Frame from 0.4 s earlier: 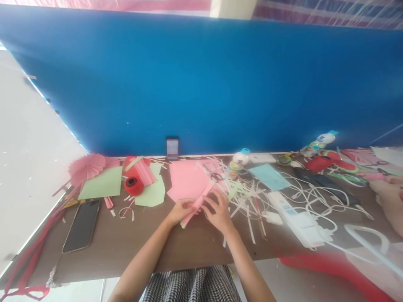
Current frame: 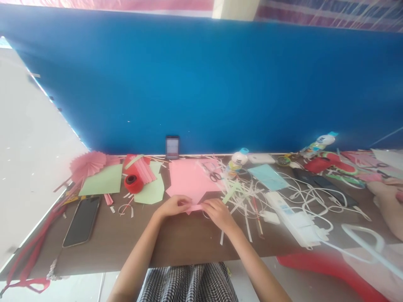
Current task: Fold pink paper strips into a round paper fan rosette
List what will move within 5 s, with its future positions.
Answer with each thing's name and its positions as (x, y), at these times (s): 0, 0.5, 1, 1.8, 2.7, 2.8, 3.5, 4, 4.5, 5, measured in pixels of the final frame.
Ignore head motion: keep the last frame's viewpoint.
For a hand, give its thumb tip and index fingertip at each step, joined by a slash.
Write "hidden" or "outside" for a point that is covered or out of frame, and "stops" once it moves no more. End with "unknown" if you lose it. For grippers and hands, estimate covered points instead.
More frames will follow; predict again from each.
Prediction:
pleated pink paper with green trim: (193, 207) (190, 207) (190, 208) (189, 203) (189, 202) (188, 200) (189, 197) (188, 192) (189, 195) (190, 200)
left hand: (191, 209)/(194, 205) (181, 208)/(185, 206) (178, 209)/(182, 208) (174, 200)/(170, 189) (171, 203)/(174, 201) (172, 204)/(175, 203) (176, 191)/(173, 193) (173, 187)/(170, 191) (175, 195)/(172, 198) (176, 208)/(177, 206)
right hand: (205, 207)/(199, 206) (204, 212)/(197, 209) (203, 214)/(198, 212) (206, 200)/(205, 202) (201, 195)/(199, 195) (199, 202)/(199, 195) (203, 193)/(203, 196) (200, 188)/(206, 191) (204, 190)/(207, 193) (207, 201)/(206, 201)

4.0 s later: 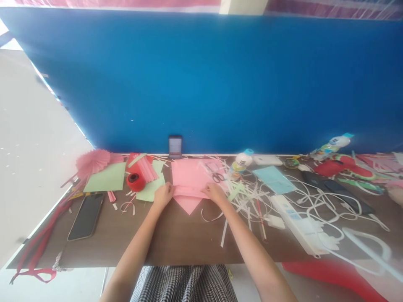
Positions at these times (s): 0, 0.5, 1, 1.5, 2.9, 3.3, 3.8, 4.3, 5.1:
pleated pink paper with green trim: (190, 192) (191, 195) (191, 200) (192, 201) (191, 196) (190, 196) (190, 194) (191, 194) (193, 191)
left hand: (174, 187)/(172, 190) (176, 195)/(173, 198) (176, 207)/(178, 206) (184, 212)/(184, 210) (177, 203)/(179, 203) (177, 202)/(178, 203) (174, 200)/(175, 201) (174, 197)/(173, 199) (174, 197)/(175, 195)
right hand: (202, 189)/(208, 192) (206, 190)/(209, 194) (209, 202)/(207, 203) (202, 210)/(201, 211) (201, 207)/(195, 206) (200, 203)/(200, 207) (206, 202)/(204, 203) (209, 199)/(210, 204) (213, 199)/(214, 199)

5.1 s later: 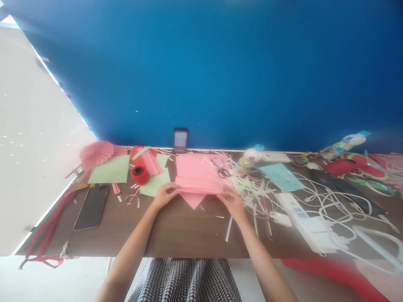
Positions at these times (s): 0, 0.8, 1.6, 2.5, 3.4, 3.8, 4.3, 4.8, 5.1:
left hand: (180, 191)/(180, 189) (180, 193)/(180, 188) (177, 190)/(179, 190) (181, 196)/(183, 191) (180, 194)/(181, 192) (183, 196)/(183, 194) (184, 197)/(183, 196) (186, 200)/(187, 197) (183, 197)/(184, 195)
right hand: (219, 195)/(220, 195) (221, 199)/(220, 196) (221, 198)/(220, 195) (224, 201)/(222, 198) (221, 202)/(221, 200) (221, 204)/(219, 200) (220, 203)/(219, 203) (215, 203)/(214, 198) (215, 200)/(213, 200)

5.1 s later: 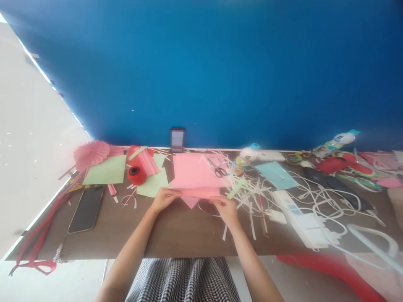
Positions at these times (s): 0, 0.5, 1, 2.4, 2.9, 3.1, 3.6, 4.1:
left hand: (180, 197)/(182, 195) (182, 199)/(184, 196) (178, 195)/(179, 192) (178, 196)/(179, 194) (179, 196)/(179, 193) (178, 194)/(178, 192) (176, 193)/(176, 190) (176, 193)/(175, 186)
right hand: (212, 200)/(210, 199) (215, 197)/(219, 195) (216, 204)/(217, 190) (216, 197)/(215, 194) (214, 203)/(215, 199) (216, 201)/(216, 201) (214, 199)/(215, 196) (214, 199)/(214, 194)

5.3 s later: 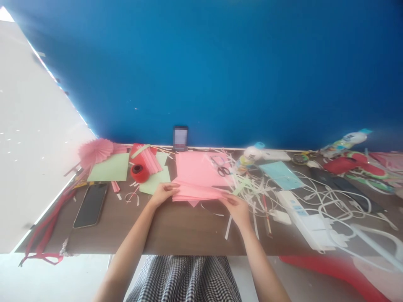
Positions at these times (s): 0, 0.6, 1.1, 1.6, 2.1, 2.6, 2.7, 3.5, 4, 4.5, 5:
left hand: (178, 190)/(179, 186) (178, 191)/(179, 188) (174, 187)/(175, 188) (176, 185)/(176, 186) (176, 186)/(175, 186) (173, 182)/(176, 184) (173, 186)/(177, 181) (177, 191)/(176, 184) stops

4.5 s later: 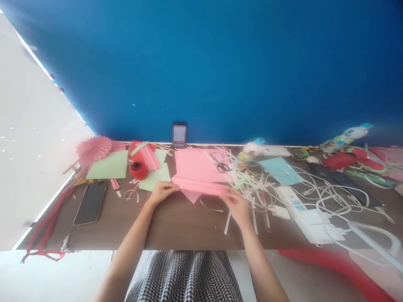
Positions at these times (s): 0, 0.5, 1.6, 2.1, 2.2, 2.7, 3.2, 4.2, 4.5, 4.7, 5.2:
pleated pink paper with green trim: (199, 185) (197, 184) (192, 189) (195, 193) (195, 194) (195, 192) (193, 191) (195, 186) (194, 192) (196, 202) (199, 199)
left hand: (178, 189)/(179, 187) (178, 187)/(178, 186) (184, 194)/(185, 191) (185, 197)/(185, 197) (186, 196)/(185, 198) (187, 193)/(184, 194) (182, 192)/(180, 195) (180, 191)/(178, 189) (183, 196)/(181, 195) (183, 190)/(177, 176) (193, 188)/(194, 185)
right hand: (221, 196)/(221, 195) (223, 191)/(223, 187) (201, 192)/(199, 193) (204, 201)/(202, 202) (205, 199)/(203, 203) (206, 196)/(208, 199) (207, 194)/(208, 199) (211, 197)/(207, 195) (197, 192)/(197, 181) (192, 191)/(195, 192) (198, 188)/(200, 191)

